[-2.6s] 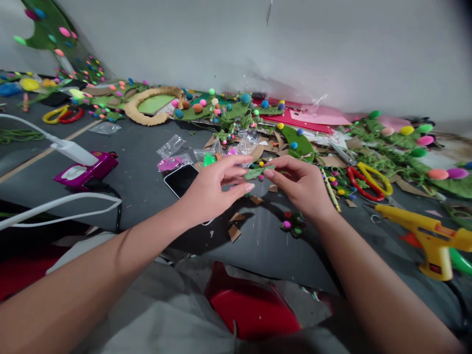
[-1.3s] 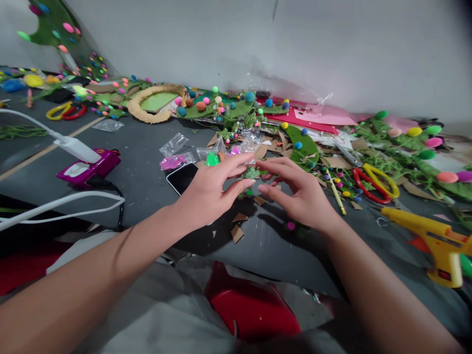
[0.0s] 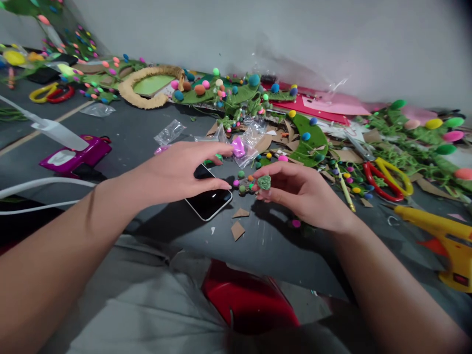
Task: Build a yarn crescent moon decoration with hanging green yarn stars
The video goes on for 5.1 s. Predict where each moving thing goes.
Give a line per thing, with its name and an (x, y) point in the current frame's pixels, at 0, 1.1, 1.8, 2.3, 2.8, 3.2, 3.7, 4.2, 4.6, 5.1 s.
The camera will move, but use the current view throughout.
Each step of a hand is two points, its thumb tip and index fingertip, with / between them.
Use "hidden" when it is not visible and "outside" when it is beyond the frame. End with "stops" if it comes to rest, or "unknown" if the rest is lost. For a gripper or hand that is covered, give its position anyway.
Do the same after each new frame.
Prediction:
green clay lump: (264, 183) (249, 196) (256, 194) (265, 194) (269, 195) (263, 189) (266, 186) (266, 183) (270, 186) (258, 193)
left hand: (230, 189)/(241, 151) (247, 201)/(260, 194) (232, 193)/(279, 173) (222, 176)/(255, 163) (224, 183)/(246, 173) (225, 185)/(246, 176) (231, 186)/(244, 182) (232, 187)/(241, 183) (242, 197)/(256, 179) (256, 195)/(267, 185)
right hand: (262, 194)/(253, 178) (254, 214)/(245, 200) (249, 202)/(241, 194) (251, 200)/(258, 193) (251, 201)/(264, 197) (255, 194)/(244, 181) (256, 193)/(241, 170) (258, 188)/(245, 170) (253, 192)/(273, 202) (253, 208)/(252, 204)

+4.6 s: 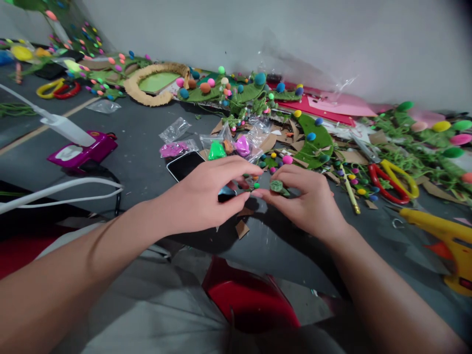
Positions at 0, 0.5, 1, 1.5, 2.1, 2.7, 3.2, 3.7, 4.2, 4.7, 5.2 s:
green clay lump: (277, 186) (265, 192) (275, 191) (282, 189) (271, 191) (254, 182) (262, 172) (263, 170) (277, 161) (264, 171) (263, 172)
left hand: (249, 195)/(263, 178) (263, 194)/(275, 185) (237, 180)/(261, 156) (240, 181)/(257, 162) (260, 204)/(271, 180) (252, 185)/(271, 179) (252, 181)/(258, 170) (249, 181)/(256, 168) (240, 177)/(250, 166) (248, 181)/(256, 170) (249, 181)/(257, 170)
right hand: (260, 191)/(280, 201) (259, 207)/(258, 203) (260, 202)/(276, 199) (259, 199)/(283, 202) (257, 197)/(263, 205) (258, 201)/(254, 184) (273, 178)/(269, 165) (281, 177)/(276, 163) (307, 159)/(305, 148) (281, 178)/(277, 167) (281, 176)/(275, 168)

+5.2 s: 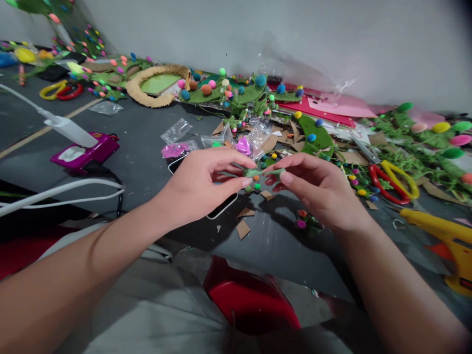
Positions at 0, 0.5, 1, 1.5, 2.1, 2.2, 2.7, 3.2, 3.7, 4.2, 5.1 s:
green clay lump: (264, 173) (263, 174) (267, 186) hidden hidden hidden hidden hidden (346, 194) (339, 207) hidden
small clear plastic bag: (260, 134) (260, 134) (260, 134) (260, 134) (268, 124) (276, 113) (292, 115) (344, 147) (371, 198) (373, 210) (241, 123)
left hand: (250, 182)/(258, 171) (251, 184)/(259, 172) (269, 188)/(271, 180) (253, 183)/(251, 176) (278, 123)/(272, 118) (284, 119)/(278, 112) (301, 98)/(295, 110) (353, 153)/(321, 151) (361, 210)/(341, 178) (359, 228)/(344, 206) (239, 131)/(238, 117)
right hand: (282, 177)/(276, 168) (281, 179)/(276, 170) (262, 196)/(269, 181) (280, 176)/(267, 182) (296, 159)/(287, 151) (291, 163)/(287, 150) (315, 150)/(309, 125) (325, 181)/(343, 157) (344, 203)/(341, 224) (349, 215)/(347, 234) (375, 185)/(375, 169)

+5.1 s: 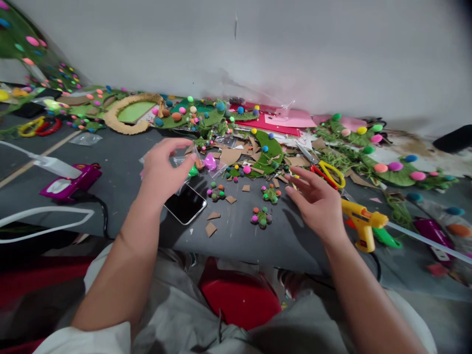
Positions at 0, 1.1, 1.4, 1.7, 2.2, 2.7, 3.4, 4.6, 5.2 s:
small clear plastic bag: (184, 159) (171, 179) stops
green yarn star with pompoms: (216, 192) (227, 198) (217, 178) (224, 181) (237, 195) (205, 171) (230, 202) (236, 213) (232, 207)
green yarn star with pompoms: (271, 194) (271, 194) (278, 199) (278, 203) (277, 199) stops
gray yarn crescent moon: (451, 224) (451, 224) (451, 224) (451, 224) (451, 224) (451, 224) (451, 224) hidden (375, 184)
left hand: (196, 156)/(195, 145) (229, 205)/(236, 186) (223, 187)/(226, 166) (231, 192)/(234, 166) (240, 206)/(247, 180) (216, 183)/(219, 158) (233, 211)/(242, 186) (243, 207)/(244, 184) (284, 214)/(288, 210)
right hand: (288, 185)/(292, 173) (274, 204)/(275, 182) (281, 207)/(279, 184) (268, 208)/(266, 192) (278, 202)/(273, 210) (252, 218)/(249, 215) (283, 241)/(286, 251) unknown

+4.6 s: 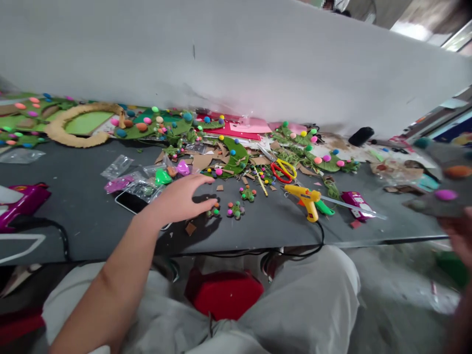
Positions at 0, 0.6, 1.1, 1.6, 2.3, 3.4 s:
green yarn star with pompoms: (236, 209) hidden hidden (212, 203) stops
gray yarn crescent moon: hidden (305, 170) (288, 196) (282, 198) (255, 207) (236, 215)
left hand: (217, 202)/(216, 184) (253, 204)/(256, 201) (220, 204)/(227, 200) (221, 193)/(223, 186) (228, 188)/(226, 196) (198, 177)/(199, 180)

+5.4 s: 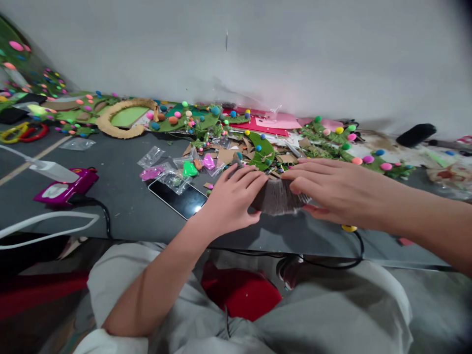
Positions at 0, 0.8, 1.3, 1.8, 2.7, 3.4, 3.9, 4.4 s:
gray yarn crescent moon: (277, 197) (264, 171) (263, 173) (271, 178) (272, 219) (274, 215) stops
green yarn strand: hidden hidden hidden hidden hidden (295, 163) (299, 117) (265, 121)
left hand: (259, 208)/(270, 181) (261, 191)/(254, 165) (262, 189)/(257, 162) (267, 187)/(254, 152) (211, 161)/(213, 156) (206, 158)/(209, 156) (206, 157)/(210, 155) (258, 146)/(257, 128)

